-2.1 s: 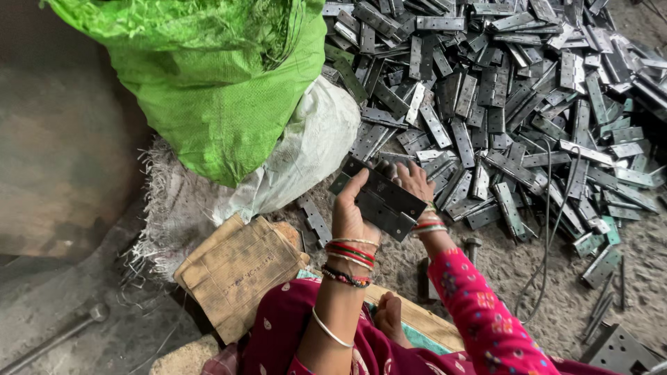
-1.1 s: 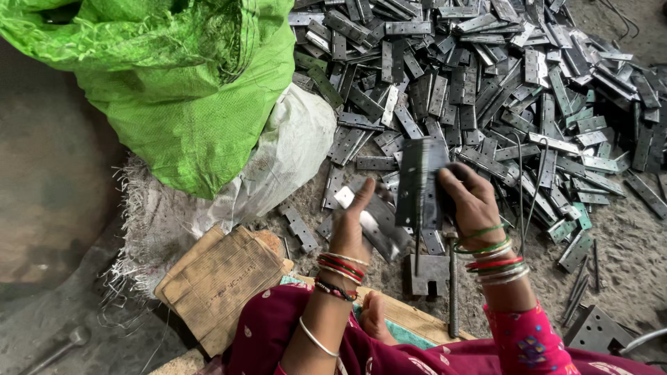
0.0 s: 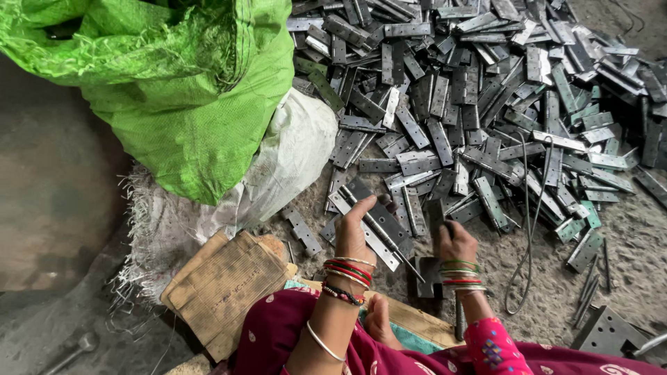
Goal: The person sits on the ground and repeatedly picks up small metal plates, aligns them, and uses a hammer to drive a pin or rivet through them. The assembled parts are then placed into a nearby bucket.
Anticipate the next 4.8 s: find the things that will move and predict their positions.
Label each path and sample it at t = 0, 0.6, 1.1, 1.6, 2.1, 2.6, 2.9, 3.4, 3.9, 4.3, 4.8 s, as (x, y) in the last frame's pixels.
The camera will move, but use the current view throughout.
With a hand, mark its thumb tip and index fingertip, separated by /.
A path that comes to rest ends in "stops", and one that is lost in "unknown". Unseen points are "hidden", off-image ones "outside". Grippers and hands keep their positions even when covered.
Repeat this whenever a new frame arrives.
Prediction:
stack of metal hinges: (373, 224) (378, 224) (380, 226) (392, 231) (383, 228) (384, 228) (388, 225) (408, 237) (396, 231) (393, 234) (401, 241)
dark greenish hinge: (437, 221) (426, 271) (448, 258) hidden hidden hidden hidden hidden hidden hidden hidden
dark steel hinge: hidden hidden hidden (439, 192) (439, 193) (424, 210) hidden hidden hidden hidden hidden
green-tinted steel hinge: (491, 203) (491, 203) (491, 203) (491, 203) (491, 203) (491, 203) (491, 203) (489, 203) (492, 209) (488, 214) (422, 220)
left hand: (371, 197)/(378, 194) (377, 201)/(384, 199) (381, 200)/(388, 200) (384, 201)/(388, 205) (374, 203)/(365, 205) (376, 200)/(373, 200) (388, 204)/(391, 212) (386, 204)/(404, 204) (379, 206)/(382, 203) (381, 208)/(382, 205) (391, 205)/(404, 206)
right hand: (442, 225)/(446, 218) (435, 295)/(441, 273) (451, 265)/(450, 260) (461, 206)/(459, 202) (405, 220)/(429, 215) (440, 207)/(437, 207) (406, 269)/(405, 246) (476, 226)/(490, 222) (477, 224)/(505, 225) (483, 224)/(490, 224) (437, 225)/(438, 223)

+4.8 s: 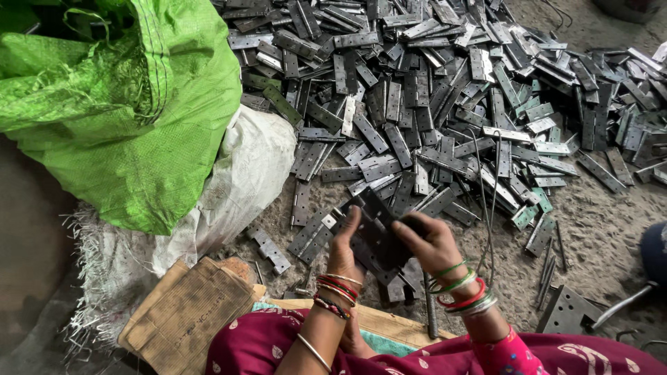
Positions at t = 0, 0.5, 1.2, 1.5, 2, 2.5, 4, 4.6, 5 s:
stack of metal hinges: (367, 248) (378, 245) (399, 242) (407, 246) (409, 247) (409, 252) (416, 259) stops
long steel bolt hammer: (429, 300) (429, 300) (428, 285) (430, 288) (443, 274) (525, 261) (470, 267) (470, 263) (449, 264)
left hand: (353, 213)/(368, 212) (375, 221)/(365, 222) (417, 244)/(397, 231) (423, 247)/(404, 234) (423, 253)/(409, 240) (420, 252)/(410, 243) (427, 264)/(417, 247) stops
right hand: (400, 227)/(401, 225) (431, 292)/(446, 295) (425, 299)/(438, 295) (424, 307)/(436, 297) (438, 284)/(442, 288) (467, 281)/(463, 273) (449, 292)/(446, 300) (443, 290)/(444, 295) (431, 291)/(436, 298)

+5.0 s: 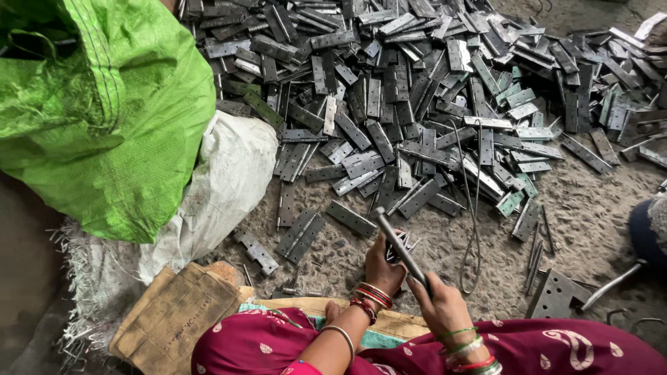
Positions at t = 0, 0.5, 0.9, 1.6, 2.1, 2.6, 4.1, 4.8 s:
stack of metal hinges: (396, 248) (397, 247) (400, 245) (402, 245) (398, 246) (400, 244) (398, 249) (409, 276)
long steel bolt hammer: (401, 250) (410, 241) (418, 245) (426, 235) (412, 247) (432, 249) stops
left hand: (410, 252)/(399, 235) (410, 255)/(399, 234) (412, 253)/(401, 235) (411, 253)/(401, 234) (412, 252)/(400, 233) (409, 252)/(400, 232) (411, 261)/(404, 245) (412, 251)/(411, 250)
right hand: (416, 281)/(421, 288) (420, 282)/(423, 283) (427, 285)/(429, 289) (430, 279)/(432, 283) (417, 280)/(424, 285) (435, 270)/(445, 274) (417, 270)/(425, 246) (414, 285)/(408, 270)

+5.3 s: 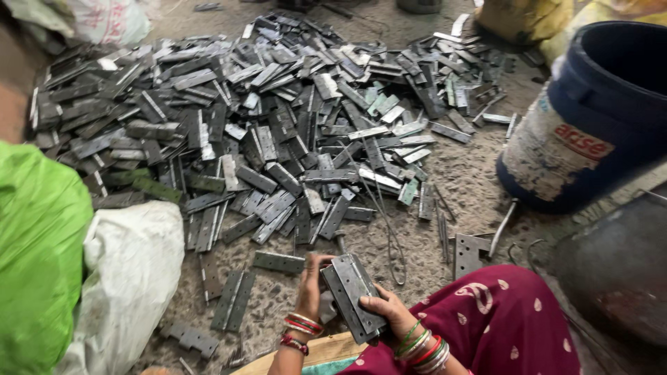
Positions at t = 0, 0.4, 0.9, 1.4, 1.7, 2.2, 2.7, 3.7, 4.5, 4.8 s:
stack of metal hinges: (354, 297) (452, 228) hidden hidden hidden hidden hidden hidden hidden hidden
folded gray-green hinge: (278, 262) (278, 262) (278, 262) (278, 262) (278, 262) (274, 256) (260, 255) (252, 256) (327, 245) (329, 250)
left hand: (310, 256)/(336, 262) (308, 258)/(323, 266) (324, 280)/(321, 278) (316, 281)/(310, 272) (298, 281)/(291, 265) (289, 281)/(288, 254) (291, 281)/(287, 264) (272, 279)/(251, 265) (318, 261)/(315, 249) (306, 257)/(310, 249)
right hand: (365, 299)/(352, 289) (473, 231)/(454, 226) (585, 187)/(553, 184) (370, 248)/(365, 251) (346, 267)/(348, 263) (331, 282)/(337, 271) (328, 286)/(332, 272) (327, 288)/(332, 274) (326, 255)/(326, 256) (329, 252)/(328, 250)

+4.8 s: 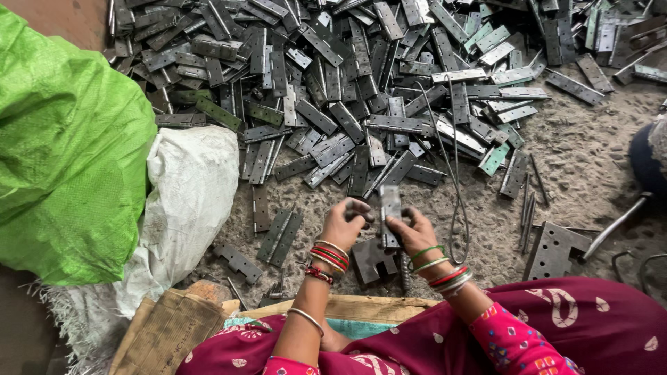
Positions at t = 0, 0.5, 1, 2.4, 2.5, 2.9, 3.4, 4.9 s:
folded gray-green hinge: (390, 216) (375, 235) (366, 223) (380, 224) (380, 223) (383, 218) (375, 229) hidden
open gray-green hinge: (279, 236) (279, 236) (279, 236) (284, 236) (286, 236) (339, 219) (371, 231) (305, 212)
dark green hinge: hidden hidden hidden (395, 173) (395, 173) (395, 173) (395, 173) (379, 178)
left hand: (362, 217)/(368, 209) (344, 200)/(345, 197) (364, 210)/(349, 206) (291, 227)/(285, 222) (293, 227)/(287, 224) (332, 211)/(328, 205) (363, 211)/(360, 211) (304, 192)/(309, 191)
right hand: (389, 218)/(388, 214) (380, 243)/(388, 235) (377, 246)/(386, 237) (389, 220)/(393, 222) (389, 220)/(392, 223) (392, 217)/(389, 215) (377, 233)/(380, 220) (382, 196)/(377, 176)

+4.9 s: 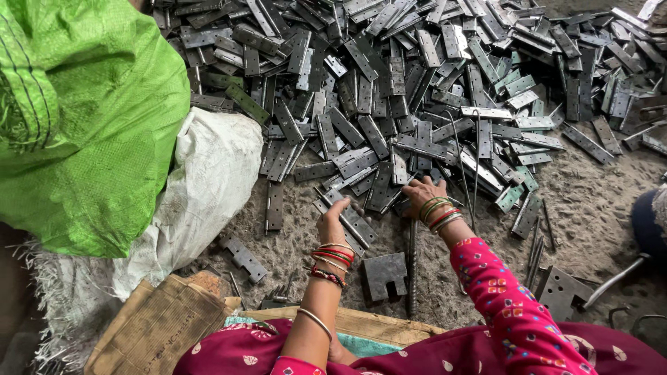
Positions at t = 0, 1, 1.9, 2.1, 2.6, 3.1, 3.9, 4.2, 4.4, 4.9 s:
open gray-green hinge: (346, 219) (360, 222) (371, 226) (371, 225) (373, 231) (376, 230) (359, 227) (352, 223) stops
dark green hinge: (410, 197) (395, 255) (392, 230) (395, 231) (398, 226) (409, 217) hidden hidden hidden hidden
folded dark gray hinge: (440, 197) (440, 197) (440, 197) (440, 197) (440, 197) (440, 197) (440, 197) (429, 189) (431, 190) (433, 206)
left hand: (344, 198)/(349, 199) (357, 204)/(360, 206) (377, 208)/(373, 207) (375, 210)/(374, 213) (371, 206)/(371, 213) (367, 194)/(369, 221) (356, 204)/(360, 203) stops
right hand: (408, 214)/(405, 194) (405, 273)/(413, 268) (407, 244)/(400, 239) (411, 239)/(404, 238) (417, 238)/(413, 230) (422, 235)/(419, 222) (408, 238)/(417, 225) (432, 210)/(445, 194) (433, 211)/(450, 197) (433, 219)/(444, 215)

